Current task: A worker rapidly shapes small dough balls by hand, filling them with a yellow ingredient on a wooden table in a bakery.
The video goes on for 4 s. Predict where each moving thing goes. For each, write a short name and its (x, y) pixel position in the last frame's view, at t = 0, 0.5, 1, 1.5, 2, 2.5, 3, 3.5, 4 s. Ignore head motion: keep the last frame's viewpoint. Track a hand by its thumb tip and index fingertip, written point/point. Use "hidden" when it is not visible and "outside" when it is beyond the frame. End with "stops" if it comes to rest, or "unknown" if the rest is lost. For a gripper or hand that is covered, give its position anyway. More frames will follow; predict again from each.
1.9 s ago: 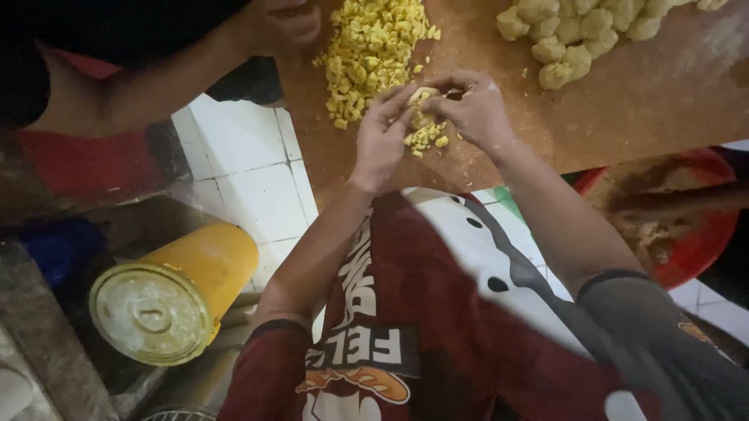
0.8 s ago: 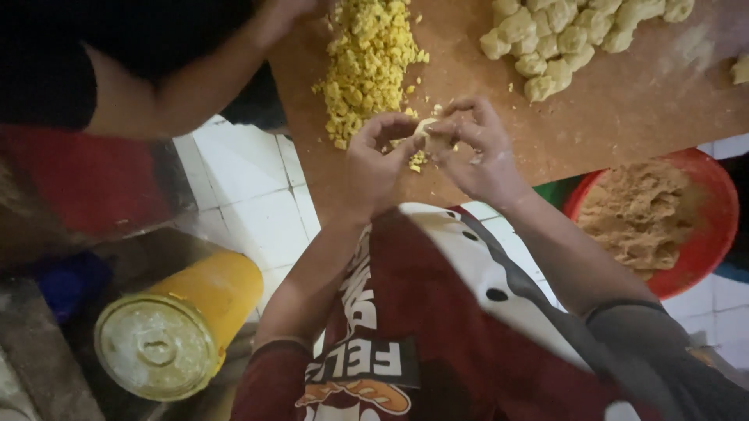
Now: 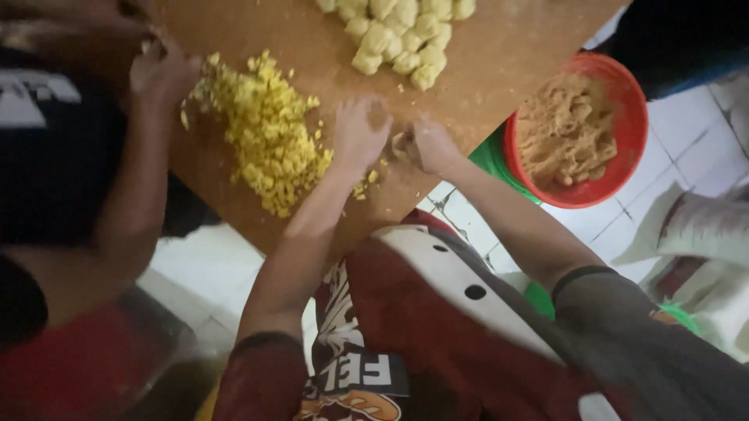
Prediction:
small pale dough piece: (404, 145) (500, 156) hidden hidden hidden hidden hidden hidden hidden
small pale dough piece: hidden (386, 31) (430, 139) (418, 144) (296, 230) (328, 189) (336, 169) (344, 155) (344, 153)
left hand: (390, 115)/(383, 105) (402, 39)/(404, 19) (359, 166)/(348, 146) (398, 226)/(386, 210) (296, 229)/(289, 216) (328, 191)/(326, 175) (342, 173)/(324, 157) (343, 163)/(336, 145) (336, 170)/(336, 140)
right hand: (399, 149)/(407, 147) (514, 153)/(514, 156) (437, 144)/(438, 138) (421, 142)/(420, 136) (347, 201)/(330, 158) (332, 189)/(323, 173) (355, 171)/(350, 170) (353, 158)/(356, 148) (351, 148)/(355, 132)

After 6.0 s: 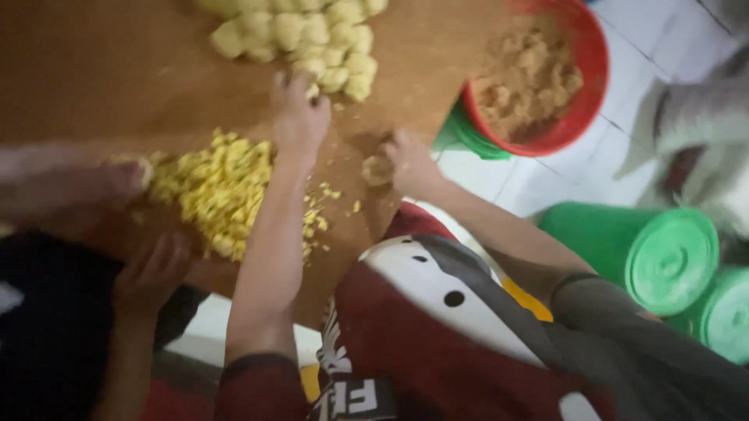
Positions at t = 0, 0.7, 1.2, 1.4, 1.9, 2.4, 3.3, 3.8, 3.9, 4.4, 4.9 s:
small pale dough piece: (308, 89) (390, 180) (386, 181) (312, 240) (274, 291) (288, 245) (282, 219) (285, 213) (286, 216) (303, 214) (301, 227)
left hand: (312, 98)/(312, 76) (317, 237)/(310, 232) (371, 249)/(332, 231) (321, 255)/(310, 244) (271, 291)/(263, 281) (273, 248)/(274, 240) (298, 215)/(269, 211) (291, 212)/(273, 202) (291, 217)/(278, 204) (298, 224)/(294, 212) (310, 236)/(301, 228)
right hand: (378, 160)/(383, 152) (385, 178)/(392, 173) (378, 187)/(386, 173) (316, 233)/(312, 216) (260, 203)/(256, 198) (292, 181)/(284, 180) (299, 217)/(288, 216) (300, 220)/(294, 215) (301, 222)/(292, 205) (311, 227)/(293, 206) (317, 234)/(306, 227)

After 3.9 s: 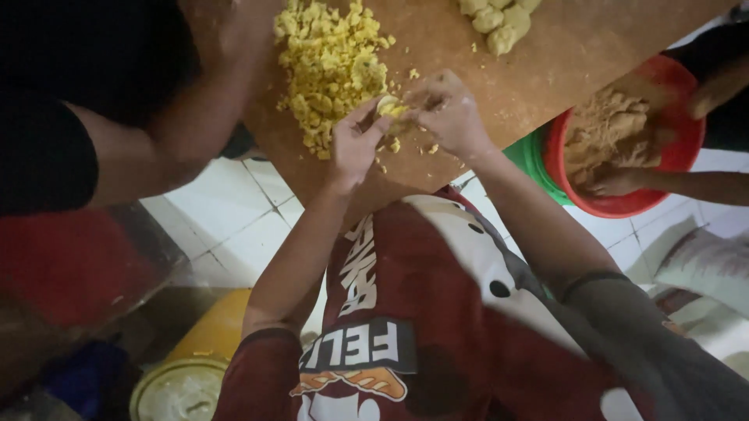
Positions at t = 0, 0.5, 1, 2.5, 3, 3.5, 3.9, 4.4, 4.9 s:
small pale dough piece: (390, 108) (417, 108) (419, 113) hidden (436, 144) (502, 142) hidden hidden hidden
small pale dough piece: hidden hidden hidden hidden hidden hidden hidden (500, 101) (485, 105)
left hand: (390, 113)/(384, 95) (403, 116)/(409, 103) (420, 127)/(417, 114) unknown
right hand: (406, 117)/(408, 97) (419, 123)/(417, 94) (428, 129)/(423, 116) (475, 145)/(465, 144) (440, 143)/(441, 142) (512, 153)/(527, 136) (539, 72)/(553, 72) (492, 97)/(500, 101) (477, 105)/(494, 93)

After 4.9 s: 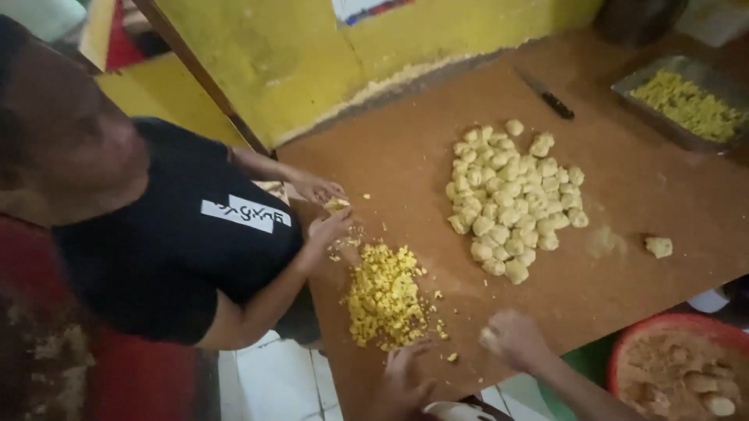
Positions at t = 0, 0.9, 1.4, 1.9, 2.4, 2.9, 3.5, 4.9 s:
small pale dough piece: (489, 338) (368, 347) (400, 316) (403, 327) (398, 325) (430, 342) (485, 352) hidden
left hand: (429, 385)/(427, 347) (367, 347)/(366, 342) (405, 325)/(389, 313) (400, 336)/(397, 322) (393, 337)/(394, 324) (422, 347)/(416, 331) (437, 367)/(436, 354) (403, 386)/(400, 384)
right hand: (482, 337)/(496, 330) (412, 317)/(411, 307) (417, 326)/(415, 321) (413, 334)/(409, 324) (408, 340)/(399, 335) (438, 351)/(435, 341) (487, 358)/(491, 356) (450, 318)/(462, 284)

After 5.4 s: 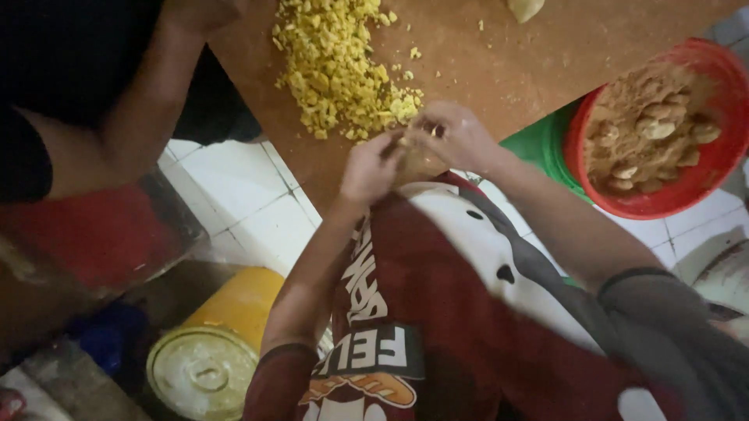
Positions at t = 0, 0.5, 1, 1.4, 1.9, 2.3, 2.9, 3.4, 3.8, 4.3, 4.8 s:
small pale dough piece: (415, 146) (360, 129) (372, 107) (352, 122) (352, 131) (366, 112) (383, 104) (380, 110) (374, 107) (430, 125) (451, 138)
left hand: (402, 159)/(400, 134) (352, 123)/(349, 114) (377, 104)/(364, 93) (351, 123)/(336, 117) (348, 130)/(339, 118) (365, 120)/(358, 97) (391, 122)/(385, 97) (384, 122)/(374, 102) (368, 128)/(365, 104) (403, 127)/(392, 94) (415, 152)/(416, 137)
right hand: (405, 135)/(415, 123) (395, 124)/(398, 98) (404, 104)/(404, 91) (441, 113)/(437, 77) (411, 84)/(408, 45) (377, 114)/(378, 92) (389, 104)/(390, 89) (384, 118)/(381, 105) (388, 126)/(385, 122) (436, 131)/(441, 126) (454, 138)/(456, 138)

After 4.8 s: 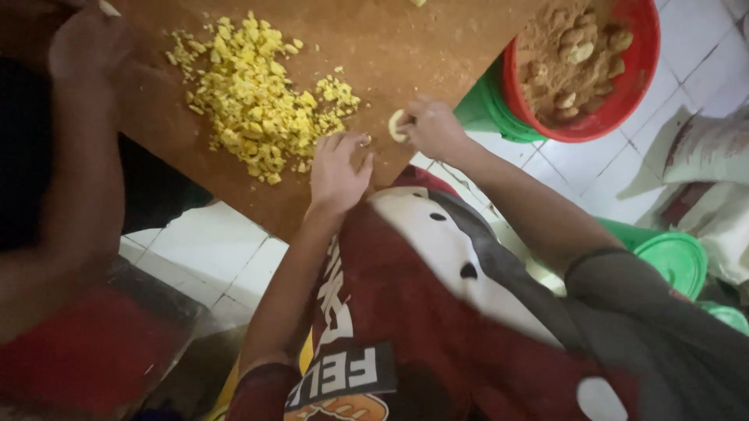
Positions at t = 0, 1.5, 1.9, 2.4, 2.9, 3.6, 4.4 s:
small pale dough piece: hidden (430, 67) (383, 110) (321, 167) (302, 160) (318, 122) (304, 103)
left hand: (371, 153)/(367, 139) (355, 181)/(342, 166) (375, 171)/(367, 153) (326, 173)/(322, 161) (298, 159)/(290, 146) (325, 123)/(303, 113) (308, 115)/(301, 97)
right hand: (403, 124)/(405, 123) (438, 76)/(433, 65) (372, 61)/(376, 17) (336, 132)/(336, 113) (330, 125)/(327, 119) (331, 115)/(323, 107) (322, 103)/(316, 97)

